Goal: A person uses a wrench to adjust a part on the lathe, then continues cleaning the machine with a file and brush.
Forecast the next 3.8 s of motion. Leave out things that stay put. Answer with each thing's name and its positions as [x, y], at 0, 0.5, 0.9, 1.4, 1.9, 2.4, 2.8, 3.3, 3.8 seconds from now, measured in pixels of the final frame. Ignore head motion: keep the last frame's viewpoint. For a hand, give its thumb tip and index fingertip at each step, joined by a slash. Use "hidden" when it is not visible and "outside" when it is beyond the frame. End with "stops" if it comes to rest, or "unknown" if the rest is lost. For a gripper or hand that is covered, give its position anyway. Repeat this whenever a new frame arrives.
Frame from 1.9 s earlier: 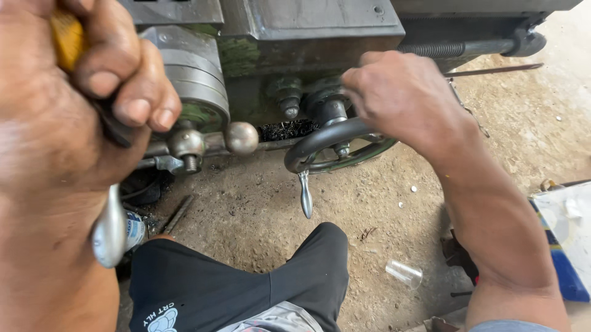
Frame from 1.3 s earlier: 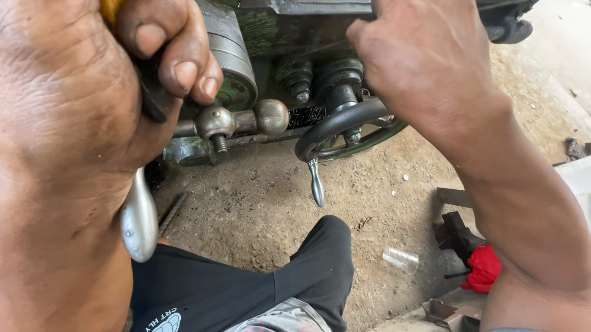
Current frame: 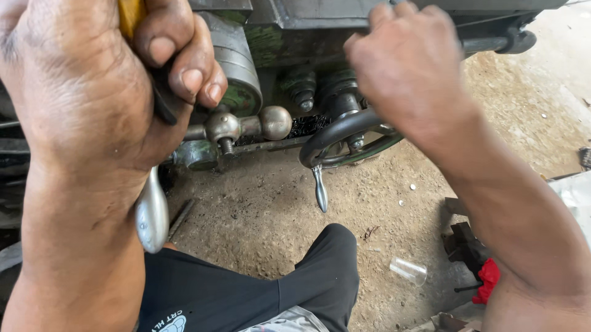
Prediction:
brush with yellow and black handle: [131, 17] [134, 9] [120, 8] [146, 101] [142, 101] [115, 14] [149, 99] [142, 103] [140, 99]
long thin flat metal file: [471, 41] [486, 60] [371, 81] [371, 79] [361, 86] [401, 74] [513, 49] [494, 47] [392, 62]
left hand: outside/[138, 11] outside/[145, 32] outside/[135, 41] [135, 19]/[120, 51] [130, 28]/[114, 54] [139, 24]/[120, 55] [135, 46]/[128, 58] [136, 42]/[115, 62] [130, 25]/[122, 55]
right hand: [359, 63]/[361, 65] [374, 70]/[390, 79] [373, 87]/[374, 94] [374, 88]/[371, 90] [369, 87]/[370, 93] [397, 78]/[415, 88] [398, 65]/[419, 68] [383, 74]/[406, 72] [398, 70]/[411, 62]

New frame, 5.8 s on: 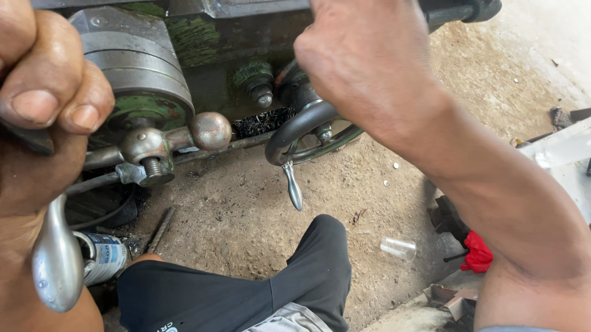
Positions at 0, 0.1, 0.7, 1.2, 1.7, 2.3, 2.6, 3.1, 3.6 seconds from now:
brush with yellow and black handle: hidden [28, 138] outside outside outside outside outside outside outside
long thin flat metal file: [291, 68] [281, 82] [346, 70] [337, 73] [344, 41] [358, 63] [375, 47] [370, 13] [409, 16]
right hand: [330, 53]/[335, 55] [316, 62]/[328, 62] [335, 76]/[356, 90] [327, 80]/[348, 86] [311, 66]/[327, 73] [343, 68]/[353, 68] [357, 55]/[371, 48] [323, 46]/[351, 50] [323, 67]/[366, 69]

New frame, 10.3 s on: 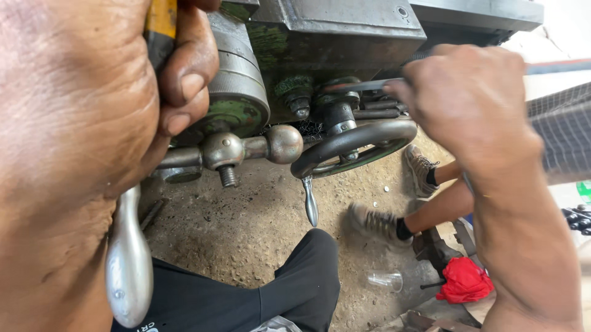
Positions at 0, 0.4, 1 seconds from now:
long thin flat metal file: [452, 77] [460, 53] [476, 64]
right hand: [388, 88]/[425, 91] [392, 73]/[438, 65] [388, 80]/[433, 74]

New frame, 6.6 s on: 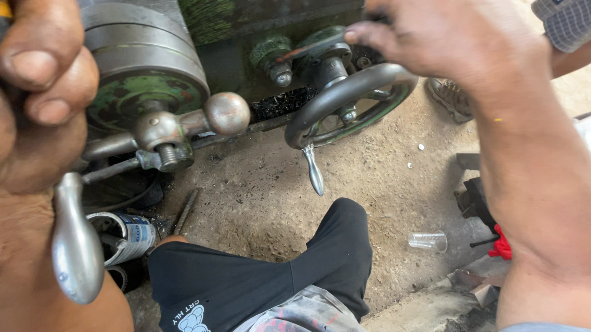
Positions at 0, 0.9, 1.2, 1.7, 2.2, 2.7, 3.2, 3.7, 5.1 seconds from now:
brush with yellow and black handle: [5, 9] [207, 235] [243, 186] [229, 201] [208, 196] [225, 171] [241, 143] [229, 131] [293, 111]
long thin flat metal file: [346, 36] [412, 5] outside [349, 54] [437, 36] [418, 44] [384, 52] [380, 44] [376, 40]
left hand: [46, 9]/outside [206, 259]/[193, 235] [240, 208]/[223, 197] [228, 214]/[216, 199] [208, 210]/[196, 198] [231, 191]/[217, 178] [245, 148]/[224, 136] [237, 136]/[218, 124] [303, 125]/[301, 105]
right hand: [353, 39]/[385, 34] [422, 15]/[405, 25] [409, 13]/[395, 25] [348, 50]/[383, 71] [363, 42]/[410, 67] [358, 44]/[402, 72] [359, 37]/[394, 69] [357, 32]/[382, 67] [359, 28]/[379, 62]

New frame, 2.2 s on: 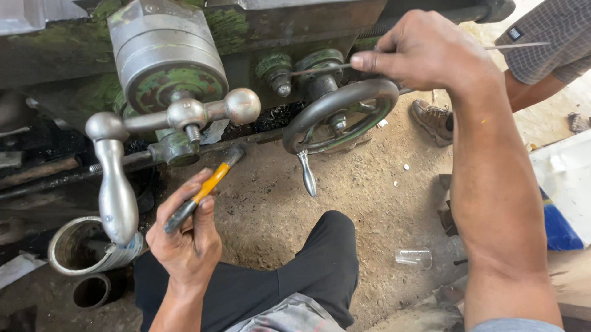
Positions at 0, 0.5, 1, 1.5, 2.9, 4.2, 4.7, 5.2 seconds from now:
brush with yellow and black handle: [209, 185] [226, 162] [239, 141] [230, 130] [288, 113] hidden hidden hidden
long thin flat metal file: [406, 58] [392, 65] [365, 71] [362, 64] [359, 60] [421, 183] [417, 160] [423, 135]
left hand: [208, 198]/[197, 186] [230, 179]/[219, 167] [243, 146]/[225, 134] [237, 136]/[220, 124] [295, 126]/[295, 108] unknown
right hand: [348, 60]/[386, 83] [344, 63]/[380, 87] [344, 57]/[373, 85] [342, 53]/[363, 83] [344, 50]/[361, 79] [425, 190]/[412, 204] [424, 176]/[410, 180] [431, 152]/[413, 163]

